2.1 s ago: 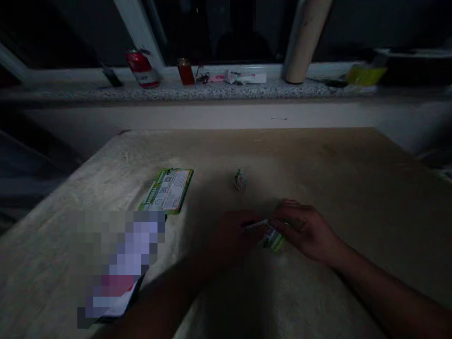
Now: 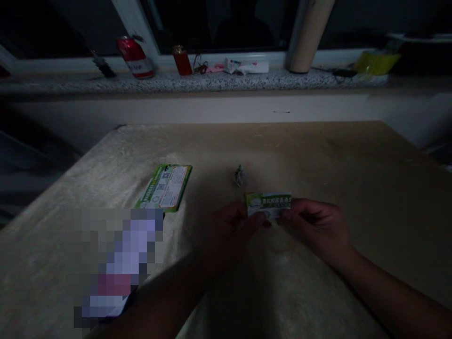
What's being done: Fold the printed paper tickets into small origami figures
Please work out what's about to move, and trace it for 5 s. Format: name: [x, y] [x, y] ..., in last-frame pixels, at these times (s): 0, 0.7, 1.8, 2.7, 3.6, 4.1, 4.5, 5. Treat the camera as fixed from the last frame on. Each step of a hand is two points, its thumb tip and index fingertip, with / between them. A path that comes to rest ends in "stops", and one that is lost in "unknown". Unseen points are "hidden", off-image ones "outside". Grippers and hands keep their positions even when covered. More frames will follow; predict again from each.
green and white printed paper ticket: [268, 206] [265, 202] [264, 202] [263, 201] [254, 209] [265, 200] [279, 187] [262, 201]
left hand: [264, 215]/[260, 222] [262, 208]/[251, 217] [260, 208]/[251, 218] [260, 208]/[251, 219] [271, 225]/[247, 187] [262, 213]/[242, 185] [249, 205]/[238, 186] [266, 214]/[264, 219]
right hand: [279, 215]/[283, 222] [279, 212]/[282, 219] [280, 205]/[284, 218] [280, 208]/[280, 225] [272, 221]/[273, 232] [280, 209]/[283, 223] [295, 195]/[296, 210] [280, 210]/[281, 225]

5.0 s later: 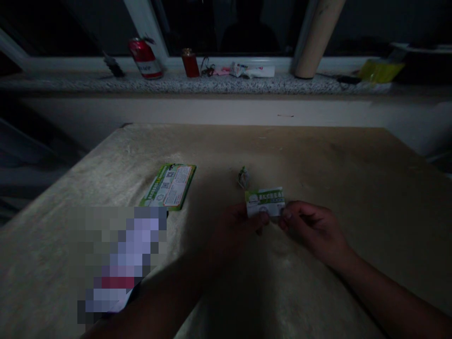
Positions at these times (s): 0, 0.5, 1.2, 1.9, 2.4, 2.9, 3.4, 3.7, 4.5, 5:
green and white printed paper ticket: [266, 202] [272, 209] [274, 213] [270, 224] [269, 224] [268, 226] [267, 219] [266, 220] [268, 225] [265, 223]
left hand: [270, 215]/[267, 220] [270, 220]/[268, 219] [274, 247]/[284, 223] [253, 244]/[265, 243] [257, 255]/[273, 243] [258, 257]/[270, 247] [264, 261]/[277, 248] [266, 264]/[280, 254] [251, 259]/[273, 245] [256, 250]/[265, 243]
right hand: [283, 211]/[284, 227] [294, 209]/[286, 217] [275, 225]/[284, 230] [273, 230]/[270, 206] [274, 233]/[271, 207] [274, 223]/[273, 205] [273, 223]/[276, 200] [275, 233]/[273, 202] [273, 225]/[270, 215] [275, 217]/[272, 213]

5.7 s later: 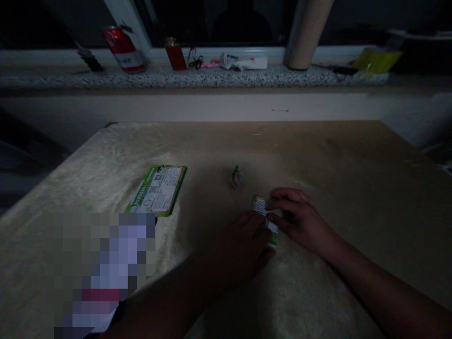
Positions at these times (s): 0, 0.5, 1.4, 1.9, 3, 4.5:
green and white printed paper ticket: [266, 219] [269, 220] [266, 214] [262, 220] [255, 220] [253, 217]
left hand: [272, 251]/[271, 240] [274, 251]/[271, 232] [268, 238]/[271, 230] [257, 226]/[257, 228] [246, 216]/[246, 215] [245, 213]/[244, 214]
right hand: [270, 216]/[267, 211] [269, 205]/[265, 203] [267, 201]/[268, 198] [269, 220]/[265, 215] [265, 228]/[257, 223] [260, 222]/[256, 223]

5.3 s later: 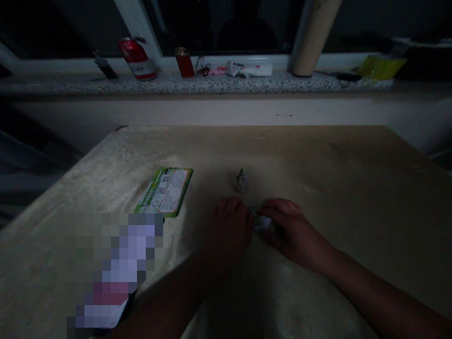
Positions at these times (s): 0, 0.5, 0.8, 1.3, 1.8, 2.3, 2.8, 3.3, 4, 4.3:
left hand: [250, 215]/[248, 218] [255, 224]/[247, 217] [249, 219]/[244, 217] [242, 218]/[245, 215] [257, 229]/[254, 221] [262, 234]/[249, 217] [252, 224]/[243, 217] [233, 213]/[231, 214] [255, 227]/[249, 208] [258, 230]/[259, 225]
right hand: [265, 231]/[256, 217] [265, 233]/[255, 218] [266, 233]/[255, 217] [270, 226]/[254, 219] [271, 227]/[253, 216] [272, 229]/[252, 216] [272, 228]/[253, 217] [273, 228]/[255, 218] [269, 225]/[263, 205] [265, 224]/[262, 205]

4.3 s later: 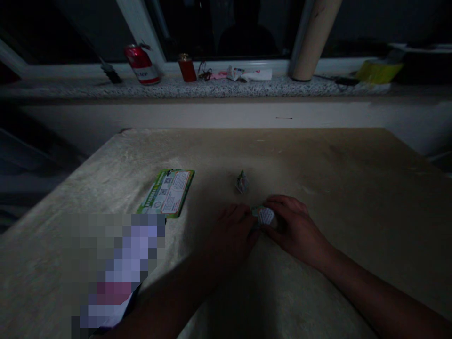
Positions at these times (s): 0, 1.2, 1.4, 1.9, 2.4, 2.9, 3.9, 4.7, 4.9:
green and white printed paper ticket: [263, 218] [267, 231] [269, 237] [270, 237] [263, 226] [271, 234] [267, 239] [258, 235] [257, 232]
left hand: [258, 231]/[259, 226] [260, 225]/[263, 226] [264, 228]/[267, 224] [264, 230]/[267, 234] [257, 220]/[259, 223] [262, 233]/[270, 238] [259, 224]/[263, 229] [265, 232]/[261, 241] [260, 228]/[257, 238]
right hand: [265, 225]/[262, 207] [271, 224]/[269, 229] [270, 228]/[275, 236] [273, 228]/[278, 237] [287, 213]/[284, 215] [277, 228]/[281, 237] [276, 225]/[272, 226] [275, 237]/[267, 236] [277, 236]/[268, 235]

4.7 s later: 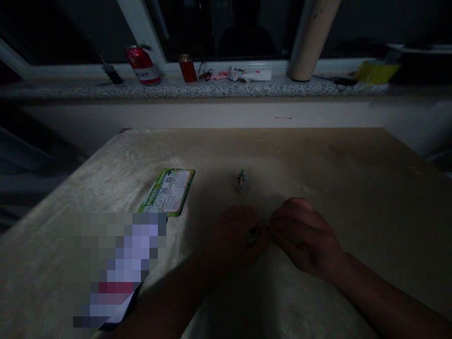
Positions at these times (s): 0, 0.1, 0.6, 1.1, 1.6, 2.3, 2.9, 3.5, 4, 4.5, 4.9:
green and white printed paper ticket: [258, 232] [258, 229] [278, 211] [279, 233] [275, 235] [268, 237] [269, 236] [269, 235] [271, 232] stops
left hand: [265, 229]/[262, 237] [260, 225]/[257, 235] [236, 208]/[236, 215] [261, 226]/[262, 209] [267, 251]/[265, 228] [265, 252]/[261, 235] [264, 254]/[267, 225] [266, 252]/[264, 237] [266, 237]/[263, 237] [265, 233]/[259, 232] [263, 229]/[259, 233]
right hand: [275, 234]/[267, 233] [277, 233]/[268, 232] [296, 215]/[294, 216] [277, 215]/[276, 215] [271, 219]/[270, 217] [279, 253]/[273, 240] [281, 253]/[272, 236] [280, 249]/[272, 240] [280, 238]/[275, 241] [279, 230]/[279, 236] [275, 231]/[279, 234]

